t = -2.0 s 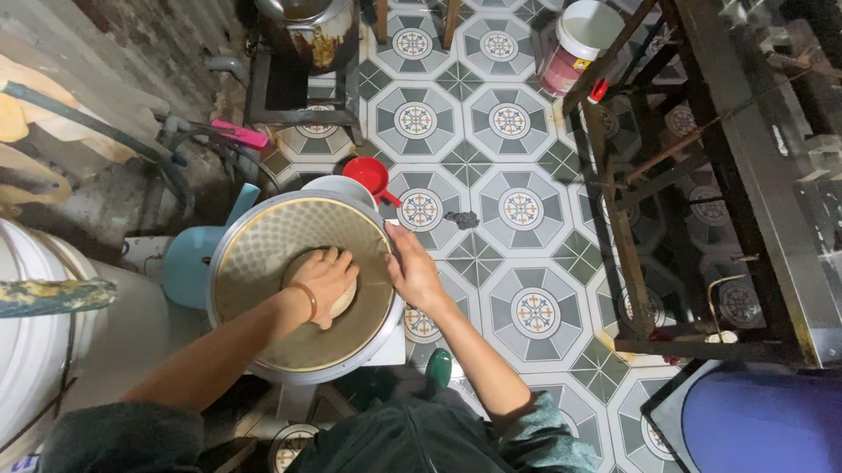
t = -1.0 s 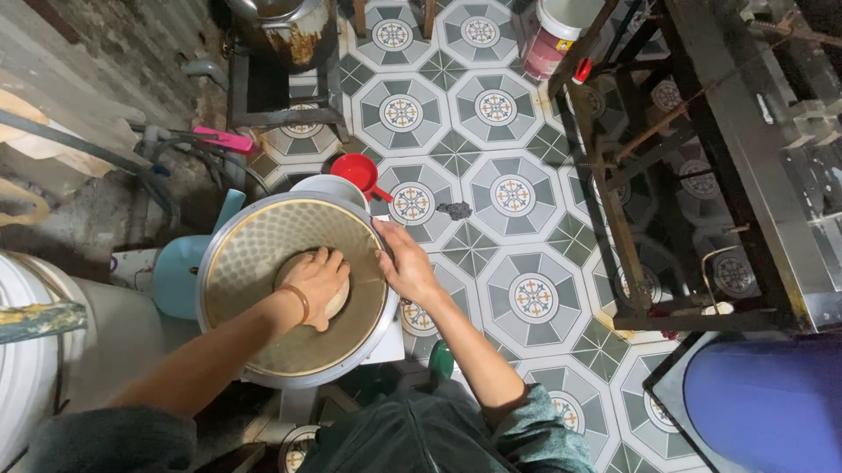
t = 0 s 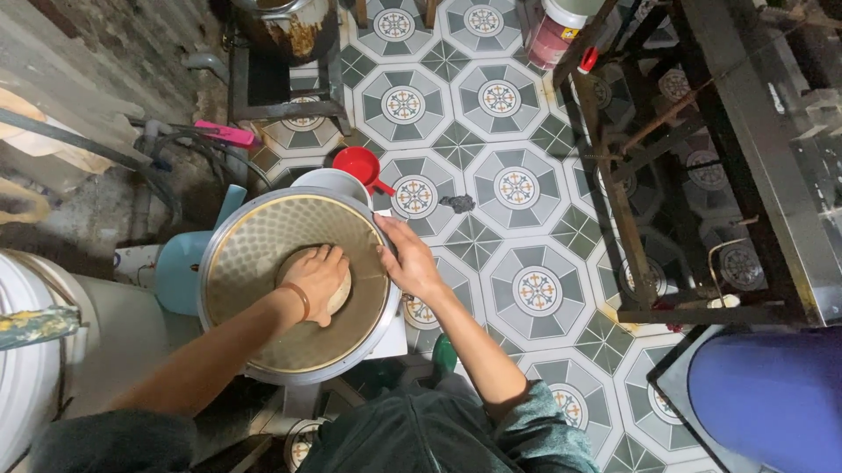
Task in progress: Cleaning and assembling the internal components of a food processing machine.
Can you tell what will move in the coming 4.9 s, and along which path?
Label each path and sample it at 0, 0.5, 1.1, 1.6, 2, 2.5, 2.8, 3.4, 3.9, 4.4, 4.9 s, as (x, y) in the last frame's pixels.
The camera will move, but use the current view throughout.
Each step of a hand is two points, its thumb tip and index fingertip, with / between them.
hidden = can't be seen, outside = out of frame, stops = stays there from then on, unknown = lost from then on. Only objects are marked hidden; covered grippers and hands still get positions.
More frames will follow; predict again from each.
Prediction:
ridged brass fitting: hidden hidden hidden outside outside outside outside outside outside (422, 349) (455, 306)
left hand: (316, 313)/(339, 265) (321, 321)/(349, 247) (301, 323)/(295, 295) (347, 296)/(328, 278) outside outside outside outside outside (302, 262)/(287, 237) (310, 253)/(308, 237)
right hand: (380, 249)/(376, 218) (372, 251)/(371, 218) (344, 324)/(353, 321) (343, 322)/(355, 309) (322, 379)/(297, 374) outside outside outside outside (432, 366)/(422, 330) (466, 319)/(464, 284)

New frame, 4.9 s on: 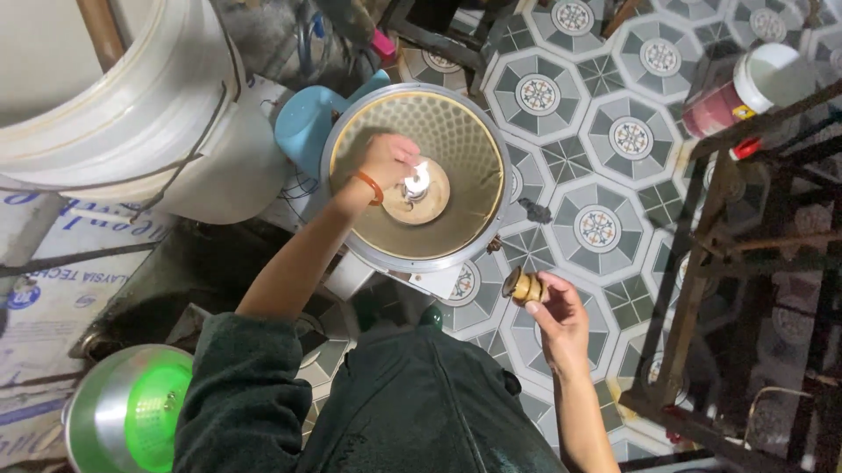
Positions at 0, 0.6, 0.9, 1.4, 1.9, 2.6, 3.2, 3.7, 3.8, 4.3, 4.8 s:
ridged brass fitting: (525, 286) (516, 291) (520, 278) (517, 277) (517, 277) (514, 282) (514, 285) (492, 231) (487, 224) (452, 187) (417, 179)
left hand: (413, 170)/(421, 154) (387, 190)/(394, 184) (393, 179)/(396, 180) (401, 162)/(401, 171) (402, 166)/(402, 173) (408, 167)/(406, 178) (404, 176)/(405, 181) (411, 167)/(408, 177) (409, 168)/(407, 178) (402, 169)/(410, 163) (388, 173)/(399, 163)
right hand: (528, 303)/(545, 273) (512, 310)/(538, 282) (519, 297)/(545, 269) (517, 297)/(542, 270) (515, 296)/(540, 270) (513, 299)/(538, 273) (513, 304)/(538, 278) (488, 251)/(512, 219) (485, 244)/(507, 212) (455, 204)/(465, 170) (415, 171)/(428, 155)

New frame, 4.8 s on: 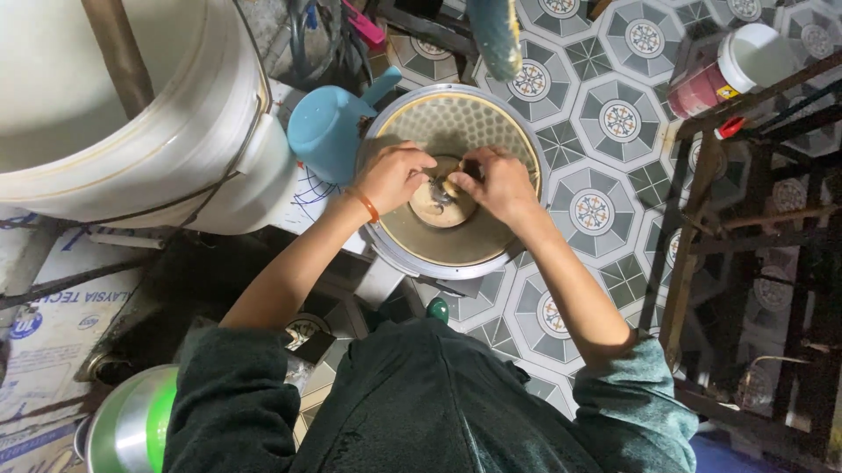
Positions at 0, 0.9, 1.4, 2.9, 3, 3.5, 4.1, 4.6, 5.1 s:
ridged brass fitting: (457, 184) (446, 186) (447, 188) (443, 186) (444, 186) (447, 188) (432, 184) (443, 182) (466, 186)
left hand: (425, 179)/(435, 167) (427, 163)/(436, 169) (437, 158)/(439, 169) (433, 197)/(451, 171) (434, 195)/(450, 174) (434, 197)/(448, 178) (427, 191)/(440, 174) (359, 232)/(354, 208) (156, 446)/(157, 441)
right hand: (455, 176)/(466, 158) (444, 197)/(456, 174) (448, 207)/(463, 179) (469, 193)/(474, 199) (465, 199)/(469, 208) (462, 206)/(466, 214) (448, 200)/(453, 213) (474, 181)/(471, 174) (482, 175)/(470, 152)

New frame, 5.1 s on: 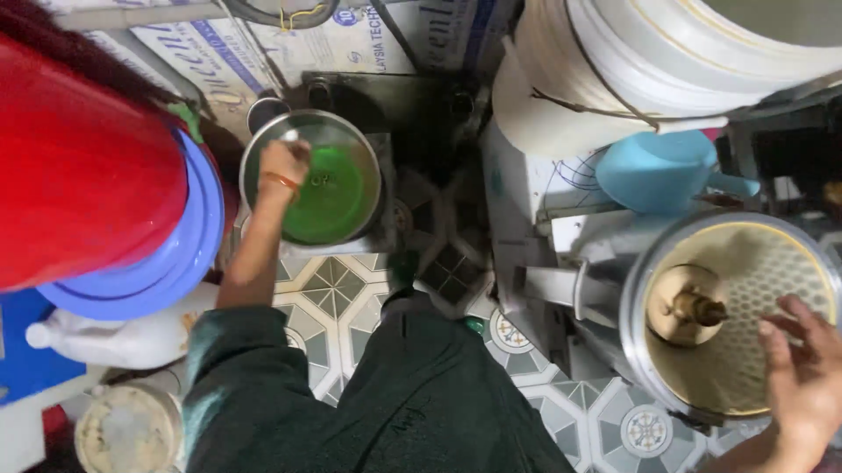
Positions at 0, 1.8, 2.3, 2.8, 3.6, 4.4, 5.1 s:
small metal nut: (321, 180) hidden hidden hidden (736, 258) (725, 274) (733, 292)
right hand: (769, 326)/(787, 302) (700, 320)/(714, 311) (691, 301)/(711, 287) (649, 246)/(665, 224) (735, 316)/(739, 312) (717, 310)/(720, 305) (751, 315)/(763, 298)

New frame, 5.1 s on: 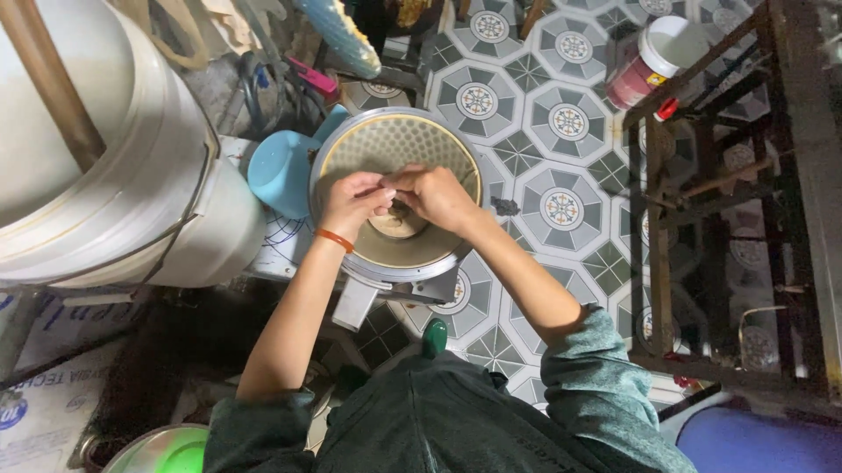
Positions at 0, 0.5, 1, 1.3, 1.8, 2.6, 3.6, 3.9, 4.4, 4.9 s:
left hand: (392, 192)/(384, 180) (383, 193)/(374, 168) (381, 199)/(378, 175) (379, 196)/(376, 176) (374, 194)/(373, 177) (369, 194)/(370, 177) (369, 195)/(371, 181) (365, 195)/(366, 180) (368, 193)/(370, 178) (371, 192)/(374, 177)
right hand: (392, 196)/(380, 185) (404, 190)/(394, 181) (399, 197)/(393, 193) (398, 199)/(400, 194) (396, 197)/(411, 190) (394, 193)/(402, 197) (401, 193)/(412, 199) (416, 197)/(410, 186) (412, 192)/(415, 194) (414, 190)/(410, 189)

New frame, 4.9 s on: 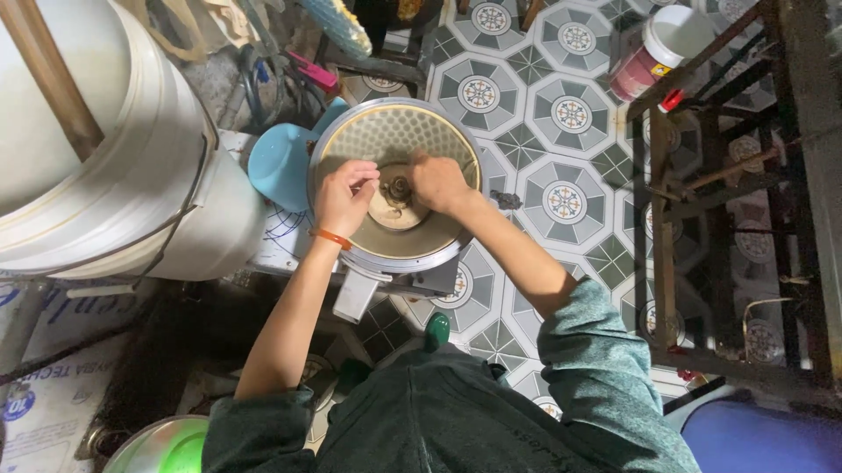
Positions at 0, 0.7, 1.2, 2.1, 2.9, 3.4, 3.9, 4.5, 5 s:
gray metal wrench: hidden hidden hidden hidden hidden hidden hidden (411, 206) (423, 185)
left hand: (374, 183)/(376, 169) (372, 185)/(374, 171) (369, 188)/(372, 173) (39, 295)/(27, 282) unknown
right hand: (416, 182)/(412, 180) (413, 183)/(414, 185) (414, 185)/(414, 186) (411, 179)/(411, 167) (411, 181)/(433, 182) (417, 180)/(425, 176) (411, 180)/(416, 179) (411, 205)/(398, 187) (419, 188)/(420, 179)

